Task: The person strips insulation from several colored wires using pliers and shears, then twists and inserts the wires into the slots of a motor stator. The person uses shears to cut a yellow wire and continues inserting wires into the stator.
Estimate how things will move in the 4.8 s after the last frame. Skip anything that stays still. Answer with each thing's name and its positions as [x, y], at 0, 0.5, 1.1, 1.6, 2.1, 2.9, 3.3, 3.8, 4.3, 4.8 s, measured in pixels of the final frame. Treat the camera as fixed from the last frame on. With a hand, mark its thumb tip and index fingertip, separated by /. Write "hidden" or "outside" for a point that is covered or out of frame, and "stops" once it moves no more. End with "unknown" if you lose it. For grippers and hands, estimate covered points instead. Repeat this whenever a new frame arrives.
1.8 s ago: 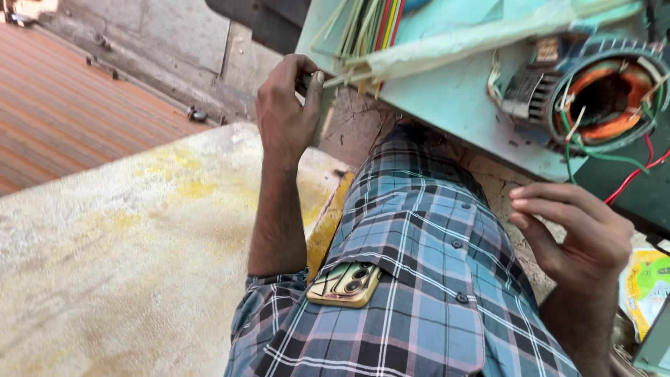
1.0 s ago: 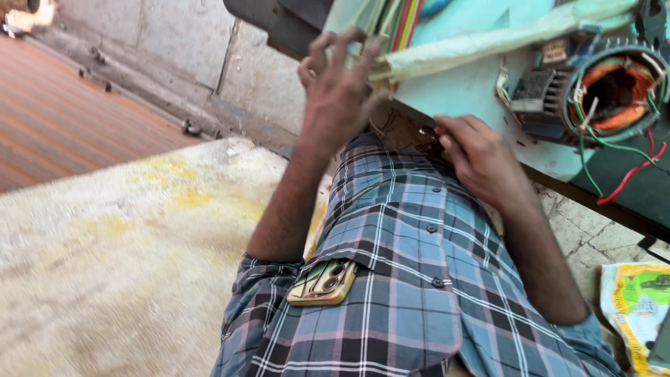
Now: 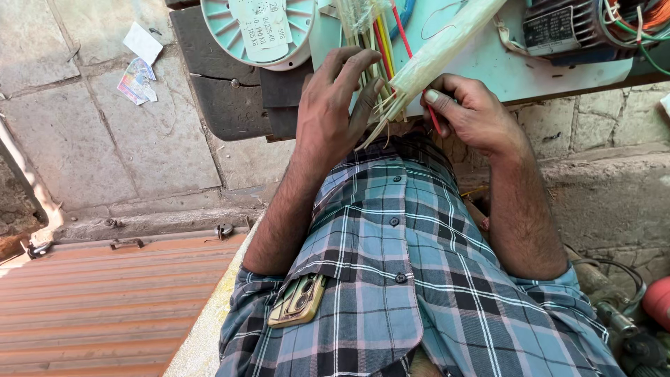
long yellow wire sleeve: [383, 44] [383, 44] [375, 40] [408, 97] [475, 139] [360, 99] [269, 67] outside outside outside
long red wire sleeve: [408, 50] [407, 51] [410, 117] stops
left hand: [377, 84]/[372, 56] [372, 93]/[370, 59] [391, 115]/[394, 62] [376, 105]/[400, 68] [554, 233]/[636, 202] [106, 208]/[117, 171] [229, 127]/[256, 83] [374, 102]/[359, 53] [376, 100]/[379, 66] [388, 109]/[402, 66]
right hand: [423, 92]/[417, 100] [429, 121]/[428, 105] [395, 103]/[398, 82] [445, 144]/[454, 140] [662, 283]/[661, 272] outside outside outside outside [633, 223]/[633, 190]

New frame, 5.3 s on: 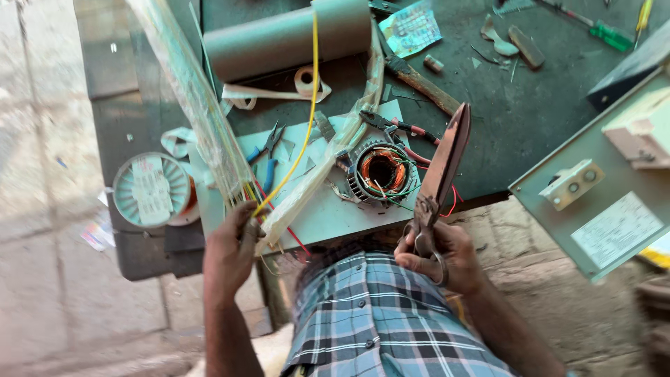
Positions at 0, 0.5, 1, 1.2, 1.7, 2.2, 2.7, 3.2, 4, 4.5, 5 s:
large metal shears: [427, 207] [330, 220] [290, 216] [284, 211] [290, 212] [325, 193] [289, 169] stops
motor stator with copper windings: [379, 171] [379, 171] [379, 171] [379, 171] [379, 171] [379, 171] [379, 171] [379, 171] [379, 157] [378, 155] [363, 163]
long yellow wire sleeve: [313, 110] [285, 139] [295, 137] [290, 140] [299, 143] [285, 146] stops
short yellow sleeve piece: hidden hidden hidden hidden hidden [279, 188] [348, 221] [431, 156] [417, 125] [433, 132] [440, 171]
left hand: [254, 220]/[254, 201] [249, 194]/[251, 184] [269, 198]/[273, 193] [260, 190]/[275, 185] [275, 195]/[282, 189] [274, 192]/[281, 183] [339, 221]/[328, 207] [362, 178]/[350, 168] [385, 218]/[337, 176] [343, 175]/[334, 142] unknown
right hand: [403, 261]/[409, 242] [384, 266]/[380, 245] [336, 249]/[349, 243] [330, 250]/[346, 242] [338, 254]/[358, 248] [343, 227]/[365, 221] [350, 226]/[338, 201] [429, 159]/[430, 154] [417, 126]/[419, 125] [432, 135]/[434, 136] [433, 176]/[434, 173]

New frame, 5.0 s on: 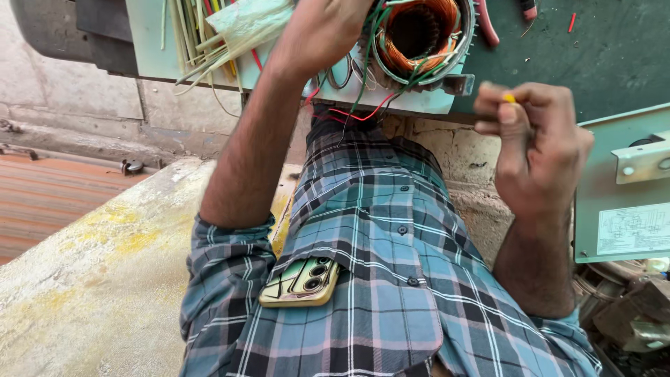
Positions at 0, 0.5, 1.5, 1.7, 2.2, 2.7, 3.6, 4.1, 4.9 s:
motor stator with copper windings: [415, 33] [384, 36] [406, 80] [407, 76] [408, 75] [413, 80] [409, 79] [411, 76] [423, 74]
short yellow sleeve piece: [509, 98] [451, 111] [437, 137] [439, 137] [450, 107] [446, 113] stops
right hand: [496, 101]/[497, 98] [455, 110]/[458, 107] [446, 135]/[452, 124] [446, 139]/[452, 128] [460, 108]/[463, 95] [454, 111]/[456, 101] [449, 117]/[456, 102] [448, 114]/[460, 103] [454, 122]/[466, 105]

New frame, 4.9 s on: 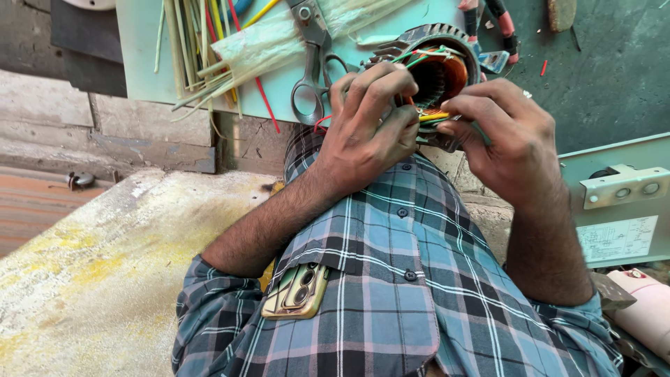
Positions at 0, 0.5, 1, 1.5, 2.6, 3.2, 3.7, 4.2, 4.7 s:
large metal shears: [305, 15] [305, 15] [305, 15] [305, 15] [368, 40] [380, 96] [325, 105] [289, 76] [289, 76]
motor stator with copper windings: [429, 78] [428, 82] [432, 84] [448, 69] stops
long yellow wire sleeve: [264, 10] [264, 10] [264, 10] [264, 10] [264, 10] outside outside outside [291, 0]
short yellow sleeve piece: [433, 116] [439, 117] [440, 118] [466, 84] stops
left hand: [408, 122]/[410, 112] [411, 127]/[413, 115] [407, 122]/[412, 107] [111, 83]/[97, 59] [260, 42]/[266, 23] [289, 6]/outside outside outside/[241, 1] [239, 8]/[247, 11]
right hand: [439, 125]/[450, 109] [447, 120]/[459, 112] [450, 121]/[466, 115] [407, 143]/[418, 125] [354, 67]/[361, 74] [333, 181]/[340, 149] [327, 174]/[329, 165] [285, 137]/[309, 142] [288, 137]/[307, 136]

